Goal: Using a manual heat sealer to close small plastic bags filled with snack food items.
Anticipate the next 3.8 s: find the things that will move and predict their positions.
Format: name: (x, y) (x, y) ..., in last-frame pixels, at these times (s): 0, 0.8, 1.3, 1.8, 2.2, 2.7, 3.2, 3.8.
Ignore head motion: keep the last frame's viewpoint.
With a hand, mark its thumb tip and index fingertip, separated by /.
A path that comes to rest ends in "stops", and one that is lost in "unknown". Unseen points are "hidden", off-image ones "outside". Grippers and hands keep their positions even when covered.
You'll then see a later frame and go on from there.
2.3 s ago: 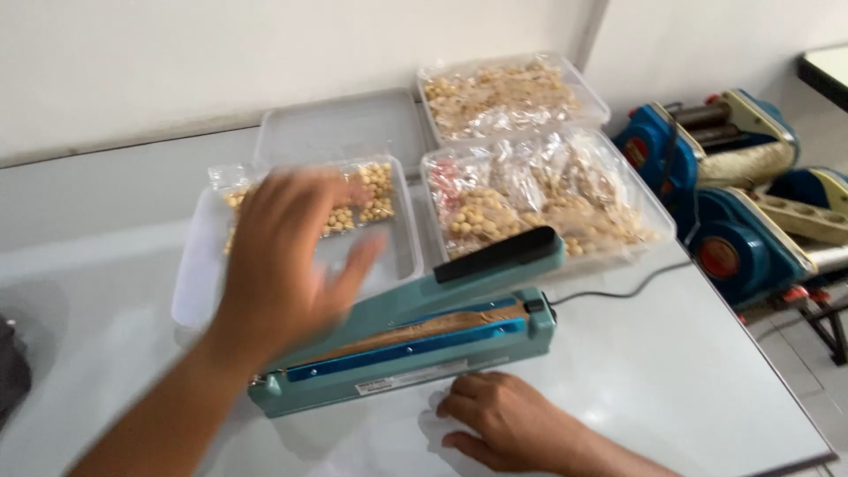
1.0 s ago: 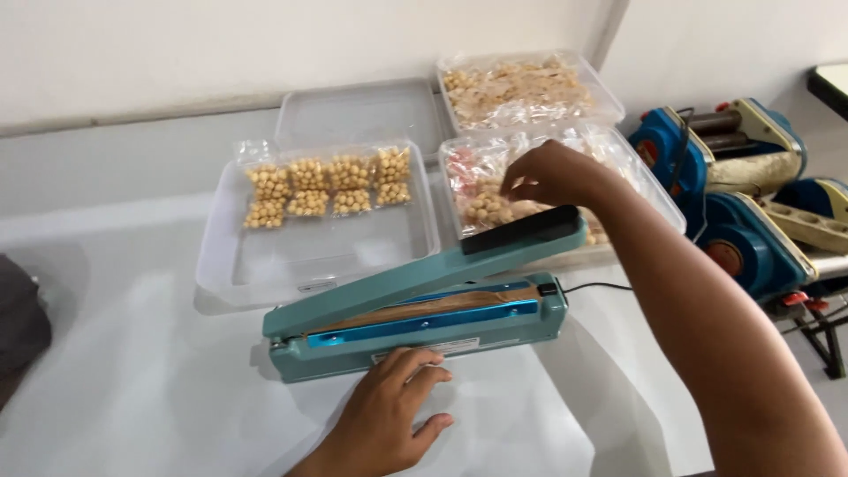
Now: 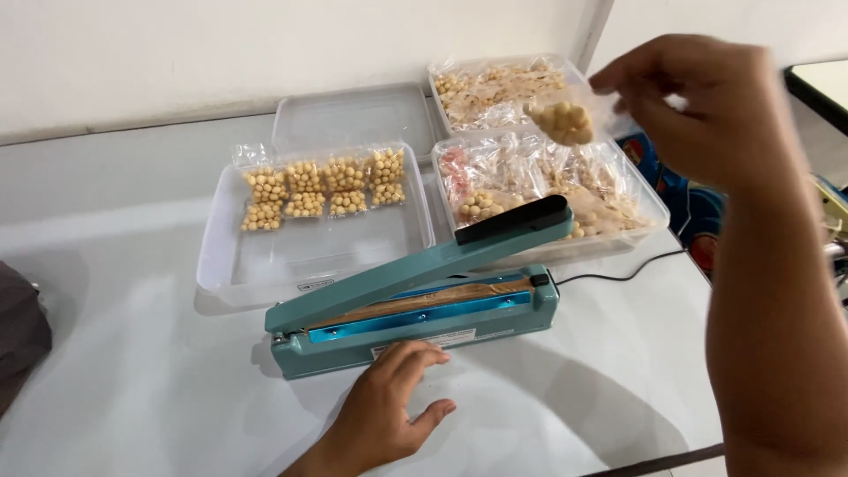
small clear bag of round snacks: (567, 119) (393, 391) (411, 377) (414, 372) (418, 379) (416, 379) (421, 381) (426, 377)
left hand: (454, 406)/(449, 360) (441, 406)/(415, 356) (443, 403)/(419, 362) (432, 380)/(421, 353) (439, 387)/(424, 358) (432, 372)/(424, 353) (429, 373)/(424, 346) (427, 366)/(425, 349)
right hand: (626, 77)/(605, 88) (441, 402)/(434, 337) (448, 374)/(445, 359) (441, 379)/(447, 358) (445, 372)/(448, 356) (443, 361)/(444, 344) (449, 355)/(451, 345) (448, 360)/(452, 352)

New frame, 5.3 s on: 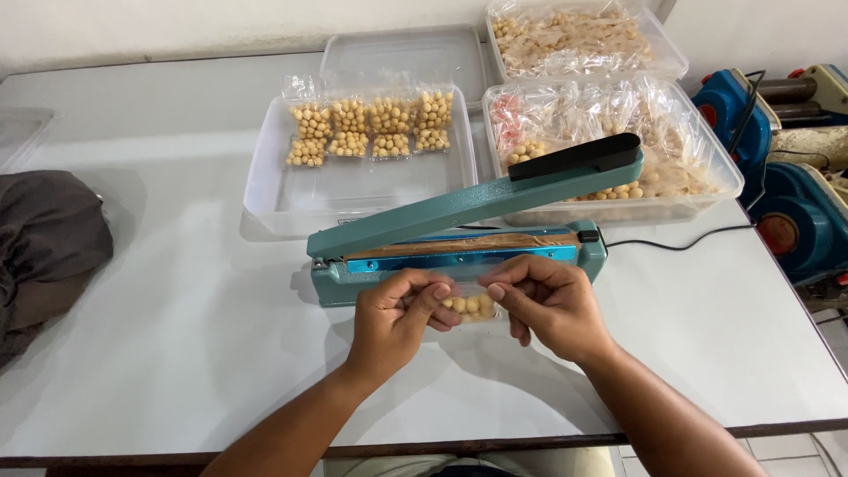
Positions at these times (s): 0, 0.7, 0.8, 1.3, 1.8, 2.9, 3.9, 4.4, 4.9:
small clear bag of round snacks: (469, 301) (465, 291) (463, 291) (460, 297) (461, 305) (469, 302) (448, 282) (447, 276) (453, 286)
left hand: (442, 287)/(450, 284) (437, 279)/(446, 279) (435, 281)/(444, 282) (426, 276)/(437, 280) (427, 277)/(438, 280) (482, 338)/(473, 301) (459, 297)/(445, 284) (466, 300)/(449, 288) (463, 322)/(453, 278)
right hand: (496, 292)/(496, 291) (494, 282)/(487, 278) (494, 283)/(488, 281) (491, 277)/(489, 285) (494, 273)/(490, 282) (507, 266)/(502, 275) (487, 296)/(502, 271) (468, 301)/(487, 287) (467, 298)/(476, 277)

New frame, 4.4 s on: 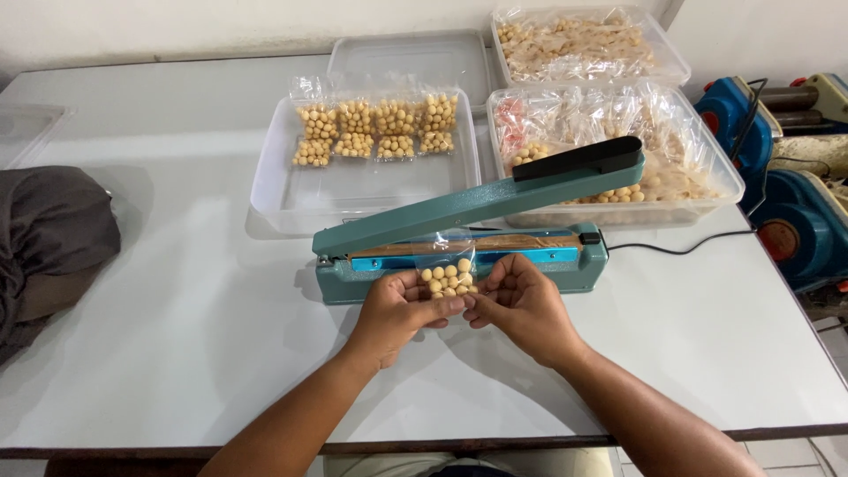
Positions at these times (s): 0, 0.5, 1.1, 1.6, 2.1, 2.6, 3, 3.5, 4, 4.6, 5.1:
small clear bag of round snacks: (449, 274) (456, 284) (456, 286) (456, 282) (454, 283) (461, 287) (457, 289) (440, 276) (433, 271) (424, 270) (422, 269)
left hand: (468, 297)/(451, 286) (464, 320)/(456, 276) (447, 293)/(451, 276) (432, 285)/(443, 280) (427, 286)/(432, 295) (447, 306)/(437, 286) (472, 320)/(458, 304) (450, 291)/(441, 296) (437, 283)/(444, 290) (429, 278)/(437, 286) (427, 276)/(434, 287)
right hand: (470, 300)/(489, 286) (469, 296)/(478, 276) (475, 295)/(482, 284) (485, 286)/(481, 284) (482, 283)/(485, 297) (493, 279)/(496, 296) (486, 268)/(487, 280) (520, 259)/(526, 247) (534, 211)/(563, 119) (515, 223)/(542, 145) (495, 236)/(534, 160)

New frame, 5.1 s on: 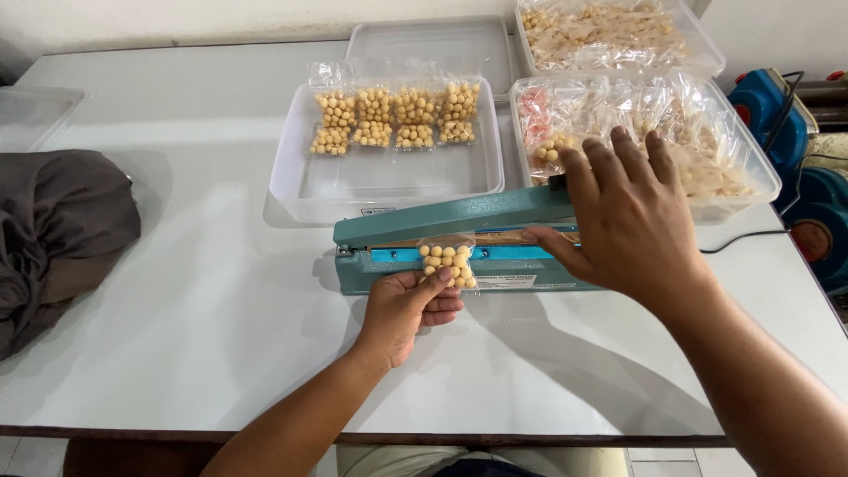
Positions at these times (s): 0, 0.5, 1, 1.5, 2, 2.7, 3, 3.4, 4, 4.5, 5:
teal heat sealer with black-handled lever: (488, 221) (487, 230) (487, 235) stops
left hand: (449, 270)/(455, 281) (450, 269)/(455, 279) (450, 269)/(456, 279) (458, 276)/(456, 309) (471, 301)/(436, 214) (472, 296)/(437, 214) (474, 296)/(437, 215) (478, 298)/(438, 215) stops
right hand: (523, 230)/(568, 152) (521, 252)/(563, 165) (521, 257)/(565, 174) (520, 263)/(565, 185) (521, 261)/(563, 187) (526, 256)/(562, 187) (530, 252)/(563, 187) stops

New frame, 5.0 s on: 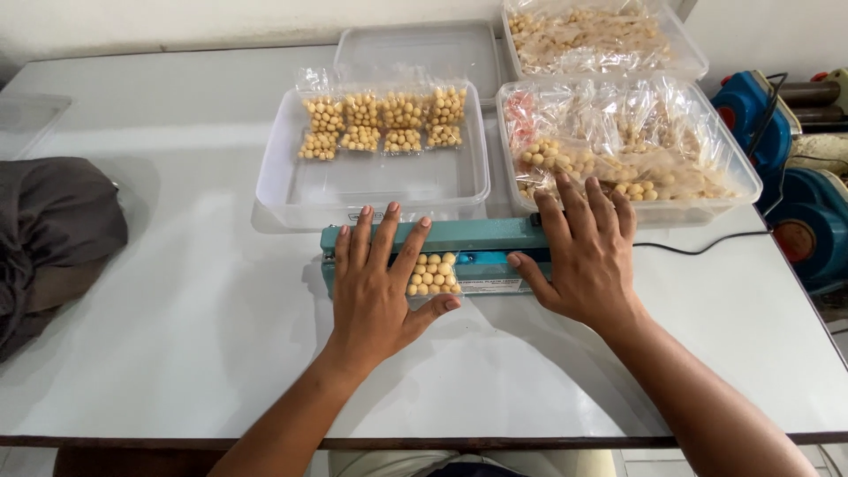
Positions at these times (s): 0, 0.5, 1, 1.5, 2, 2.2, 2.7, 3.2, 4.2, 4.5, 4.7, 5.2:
small clear bag of round snacks: (433, 273) (433, 273) (433, 273) (433, 273) (433, 273) (433, 273) (433, 268) (431, 265) (425, 262) (456, 285) (455, 281) (449, 283)
teal heat sealer with black-handled lever: (472, 242) (472, 242) (475, 239) (473, 228) (472, 222) (482, 215) stops
left hand: (460, 300)/(426, 221) (467, 308)/(423, 221) (462, 305)/(419, 222) (459, 304)/(405, 219) (460, 308)/(394, 219) (428, 304)/(373, 265) (423, 289)/(405, 315) (415, 270)/(430, 300) (417, 283)/(428, 305) (433, 318)/(428, 310) (446, 324)/(426, 295) (448, 310)/(436, 298)
right hand: (512, 253)/(542, 194) (512, 254)/(545, 191) (511, 252)/(544, 181) (504, 222)/(538, 152) (504, 205)/(545, 145) (497, 280)/(508, 263) (446, 285)/(444, 299) (449, 267)/(446, 291) (451, 268)/(451, 279) (458, 315)/(474, 295) (456, 312)/(465, 291) (450, 327)/(458, 290)

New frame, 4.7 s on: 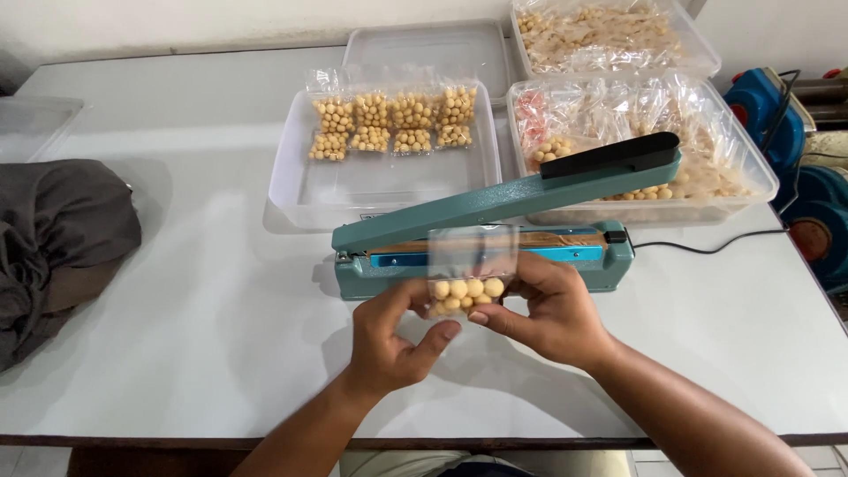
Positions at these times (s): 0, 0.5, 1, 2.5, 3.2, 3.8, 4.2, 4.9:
small clear bag of round snacks: (469, 280) (462, 282) (462, 284) (462, 293) (460, 298) (464, 293) (464, 295) (456, 313)
left hand: (460, 323)/(440, 294) (461, 309)/(448, 297) (460, 313)/(450, 300) (471, 315)/(458, 309) (463, 308)/(454, 308) (463, 312)/(447, 306) (458, 312)/(448, 308) (427, 293)/(428, 289)
right hand: (470, 311)/(479, 290) (464, 326)/(471, 289) (469, 314)/(475, 297) (474, 315)/(478, 297) (490, 300)/(493, 274) (467, 317)/(474, 299) (466, 315)/(474, 301) (467, 318)/(475, 313)

